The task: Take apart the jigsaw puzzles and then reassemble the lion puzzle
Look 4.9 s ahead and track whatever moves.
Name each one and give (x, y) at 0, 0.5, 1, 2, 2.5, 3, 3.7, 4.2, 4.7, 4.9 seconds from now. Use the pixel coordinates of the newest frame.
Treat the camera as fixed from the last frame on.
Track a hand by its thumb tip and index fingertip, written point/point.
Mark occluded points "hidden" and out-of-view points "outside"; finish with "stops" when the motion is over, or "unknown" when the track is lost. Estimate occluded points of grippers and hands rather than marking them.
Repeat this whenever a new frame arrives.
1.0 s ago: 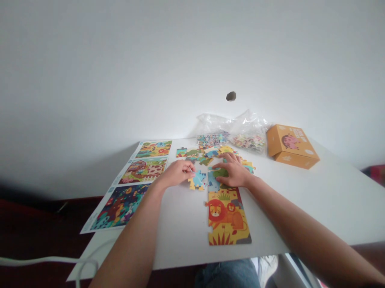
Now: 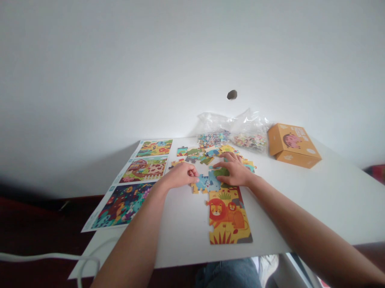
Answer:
left hand: (198, 180)/(196, 178) (202, 187)/(205, 181) (202, 193)/(206, 184) (202, 193)/(206, 184) (201, 181)/(203, 178) (198, 175)/(202, 174) (195, 164)/(196, 160) (205, 165)/(210, 151) (192, 160)/(192, 155) (194, 161)/(192, 156)
right hand: (219, 179)/(214, 167) (218, 179)/(213, 167) (218, 179)/(213, 167) (218, 179)/(213, 168) (211, 196)/(202, 184) (215, 180)/(208, 177) (233, 158)/(237, 152) (220, 159)/(221, 154) (218, 160)/(218, 155) (220, 158)/(222, 153)

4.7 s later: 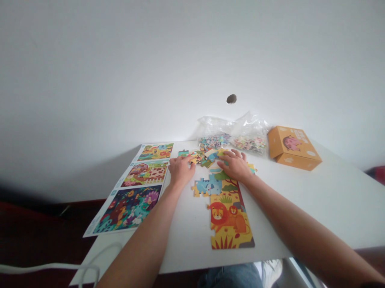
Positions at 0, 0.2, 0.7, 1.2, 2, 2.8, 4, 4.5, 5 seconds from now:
left hand: (193, 164)/(193, 158) (195, 165)/(193, 159) (199, 167)/(200, 158) (198, 164)/(195, 155) (208, 169)/(212, 165) (206, 170)/(209, 162) (194, 162)/(190, 160) (197, 163)/(196, 156) (191, 164)/(190, 155)

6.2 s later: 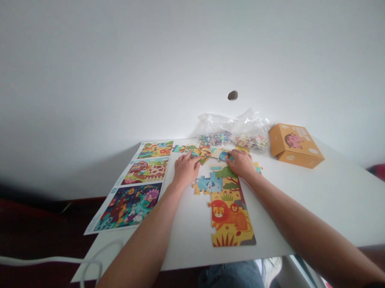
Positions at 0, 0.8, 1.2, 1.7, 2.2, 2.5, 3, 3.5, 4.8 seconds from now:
green and yellow puzzle piece: hidden hidden hidden (196, 161) (204, 163) (204, 162) (208, 163) (209, 164) (205, 161)
left hand: (199, 163)/(201, 158) (216, 184)/(220, 172) (212, 173)/(212, 161) (199, 162)/(195, 157) (198, 163)/(199, 156) (199, 163)/(198, 156) (196, 162)/(195, 158) (203, 166)/(208, 161) (200, 169)/(207, 167)
right hand: (228, 159)/(228, 153) (227, 160)/(227, 152) (231, 159)/(228, 153) (219, 165)/(217, 159) (221, 162)/(219, 156) (224, 160)/(223, 156) (234, 157)/(239, 155) (228, 158)/(228, 150) (231, 155)/(232, 152)

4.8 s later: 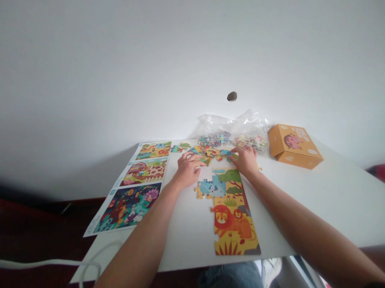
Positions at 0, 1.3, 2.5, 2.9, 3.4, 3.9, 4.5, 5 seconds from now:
blue and cream elephant puzzle piece: (227, 153) (208, 160) (205, 159) (205, 163) (207, 170) (206, 173) stops
left hand: (200, 170)/(206, 168) (203, 158)/(203, 151) (200, 157)/(200, 151) (199, 160)/(200, 156) (202, 165)/(203, 163) (202, 167)/(204, 164) stops
right hand: (231, 155)/(231, 153) (218, 165)/(213, 158) (232, 155)/(229, 154) (233, 157)/(230, 157) (231, 158)/(229, 158) (222, 190)/(216, 184) (225, 202)/(221, 197) (226, 201)/(220, 197)

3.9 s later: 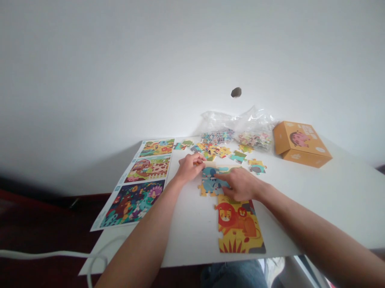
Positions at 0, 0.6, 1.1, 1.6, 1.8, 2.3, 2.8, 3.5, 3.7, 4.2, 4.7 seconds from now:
left hand: (205, 165)/(206, 162) (205, 165)/(206, 164) (204, 166)/(206, 164) (205, 166)/(206, 165) (204, 166)/(205, 165) (206, 170)/(206, 165) (207, 171)/(206, 165) (207, 172)/(206, 166) (207, 173)/(206, 166) (208, 172)/(207, 166) (209, 173)/(213, 169)
right hand: (225, 188)/(219, 182) (228, 200)/(224, 195) (229, 199)/(223, 195) (229, 198)/(224, 195) (229, 199)/(223, 195) (230, 198)/(224, 195) (229, 174)/(220, 160) (225, 176)/(216, 162) (225, 177)/(216, 162) (222, 179)/(214, 172) (220, 184)/(212, 179)

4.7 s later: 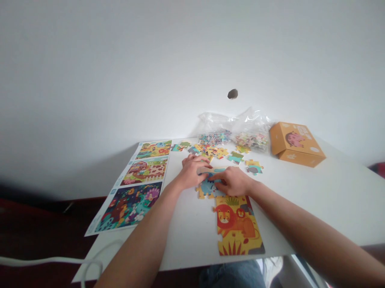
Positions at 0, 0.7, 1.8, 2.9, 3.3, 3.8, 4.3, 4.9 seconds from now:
left hand: (207, 174)/(211, 170) (206, 173)/(212, 172) (201, 165)/(206, 161) (201, 163)/(204, 161) (203, 164)/(206, 162) (204, 167)/(208, 164) (205, 165)/(208, 166) (213, 179)/(215, 175)
right hand: (218, 184)/(210, 180) (227, 180)/(218, 180) (216, 166)/(212, 156) (218, 164)/(217, 156) (216, 167)/(213, 158) (219, 163)/(218, 157) (240, 157)/(238, 154) (239, 159)/(238, 156)

